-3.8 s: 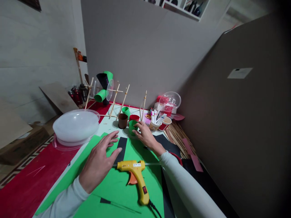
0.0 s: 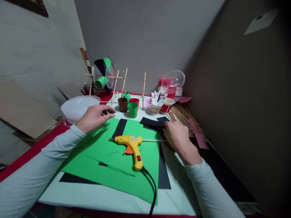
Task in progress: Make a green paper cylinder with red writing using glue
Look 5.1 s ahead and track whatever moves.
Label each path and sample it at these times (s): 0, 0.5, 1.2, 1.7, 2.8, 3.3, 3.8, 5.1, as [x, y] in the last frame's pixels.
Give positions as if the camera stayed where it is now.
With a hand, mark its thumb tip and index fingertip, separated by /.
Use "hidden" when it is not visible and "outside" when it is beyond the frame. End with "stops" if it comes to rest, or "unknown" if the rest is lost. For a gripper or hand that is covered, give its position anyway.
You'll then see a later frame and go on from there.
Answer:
yellow hot glue gun: [134, 145] [134, 145] [136, 140] [160, 114] [159, 117] [155, 120] [148, 127] [129, 135]
wide green paper strip: [113, 158] [113, 158] [113, 158] [113, 158] [113, 158] hidden hidden [112, 141]
wide black paper piece: [154, 124] [145, 113] stops
left hand: [115, 114]/[116, 113] [121, 128]/[118, 124] [116, 127]/[117, 127] [119, 157]/[124, 142] [127, 167]/[130, 154] unknown
right hand: [167, 126]/[167, 130] [142, 133]/[143, 131] [137, 149]/[137, 134] [157, 125]/[167, 113] [155, 126]/[163, 115] [152, 128]/[159, 116] [145, 136]/[150, 124] [138, 112]/[136, 116]

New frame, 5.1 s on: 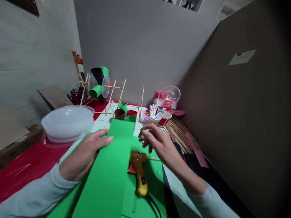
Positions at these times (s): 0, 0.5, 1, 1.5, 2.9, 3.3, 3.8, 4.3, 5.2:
green paper cylinder with red writing: [131, 119] [129, 121] [137, 133] [134, 142] [133, 148] [136, 150] [137, 151] [141, 122] [135, 128]
wide green paper strip: [110, 170] [106, 164] [116, 177] [115, 178] [114, 181] [115, 178] [115, 175] [110, 167] [118, 168]
left hand: [117, 139]/[114, 131] [112, 130]/[108, 127] [121, 140]/[121, 139] [122, 146]/[119, 138] [121, 145]/[119, 138] [122, 143]/[123, 137] [118, 142]/[119, 137] [116, 133]/[115, 129] [124, 146]/[118, 137]
right hand: [141, 131]/[139, 135] [132, 124]/[130, 126] [146, 144]/[142, 144] [147, 155]/[139, 158] [149, 159]/[149, 166] [148, 157]/[150, 166] [147, 160]/[150, 168] [146, 127]/[146, 132] [128, 147]/[129, 147]

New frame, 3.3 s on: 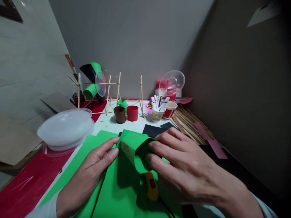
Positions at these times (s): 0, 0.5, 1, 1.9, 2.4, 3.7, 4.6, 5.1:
green paper cylinder with red writing: [138, 152] [139, 153] [142, 118] [139, 122] stops
wide green paper strip: [119, 185] [119, 181] [111, 172] [119, 175] [121, 176] [118, 187] [118, 186] [119, 174]
left hand: [120, 146]/[123, 138] [117, 146]/[119, 137] [113, 135]/[115, 130] [123, 148]/[117, 138] [125, 152]/[126, 147] [124, 147]/[121, 152] [126, 150]/[125, 151] [131, 161]/[128, 161]
right hand: [154, 161]/[157, 170] [152, 165]/[157, 173] [149, 123]/[150, 128] [128, 150]/[131, 149] [131, 149]/[128, 150] [131, 150]/[127, 149] [132, 150]/[135, 159] [132, 164]/[131, 163]

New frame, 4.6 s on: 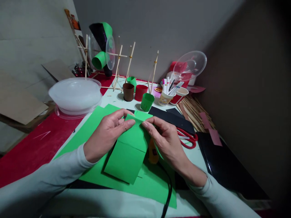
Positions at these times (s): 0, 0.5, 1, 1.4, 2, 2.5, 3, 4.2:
wide green paper strip: [129, 147] [132, 137] [130, 129] [131, 126] [126, 126] [141, 122] [137, 134] [142, 140]
left hand: [139, 120]/[136, 122] [143, 130]/[139, 130] [138, 127]/[138, 123] [129, 112]/[135, 114] [133, 115]/[136, 123] [141, 126]/[130, 136] [137, 117]/[134, 125] [140, 124]/[131, 135]
right hand: [143, 122]/[144, 130] [146, 131]/[144, 131] [136, 142]/[133, 139] [138, 138]/[132, 136] [140, 133]/[135, 132] [156, 112]/[153, 124] [148, 119]/[150, 133] [146, 124]/[155, 132]

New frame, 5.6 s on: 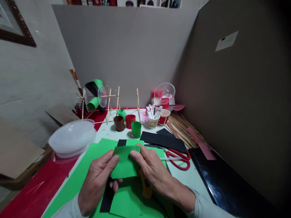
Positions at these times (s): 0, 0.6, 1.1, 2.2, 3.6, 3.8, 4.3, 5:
wide green paper strip: [126, 162] [126, 163] [123, 172] [125, 162] [129, 154] [129, 155] [129, 152] [121, 159]
left hand: [122, 154]/[119, 165] [124, 156]/[117, 166] [120, 153]/[116, 167] [118, 151]/[117, 162] [121, 150]/[128, 157] [122, 150]/[130, 153] [119, 148]/[129, 151] [116, 145]/[113, 151]
right hand: [130, 151]/[137, 163] [133, 150]/[145, 163] [128, 155]/[141, 169] [132, 150]/[140, 165] [136, 146]/[133, 138] [135, 147]/[132, 139] [135, 148]/[131, 137] [138, 163]/[119, 162]

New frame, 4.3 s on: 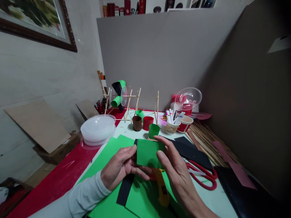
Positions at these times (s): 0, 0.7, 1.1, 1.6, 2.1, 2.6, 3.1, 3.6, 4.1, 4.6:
wide green paper strip: [149, 153] [141, 158] [139, 155] [147, 167] [146, 167] [141, 150] [150, 167] [152, 170] [143, 150] hidden
left hand: [140, 147]/[149, 152] [138, 143]/[134, 148] [138, 144]/[134, 147] [147, 159]/[145, 149] [148, 159]/[145, 155] [140, 146]/[134, 136] [147, 163]/[149, 153] [150, 169]/[151, 163] [140, 151]/[137, 148] unknown
right hand: [157, 150]/[152, 139] [157, 166]/[139, 161] [160, 160]/[146, 154] [157, 149]/[163, 139] [155, 151]/[161, 139] [151, 155]/[151, 145] [152, 161]/[150, 141] [157, 149]/[159, 137] [157, 157]/[158, 143] [206, 174]/[197, 172]

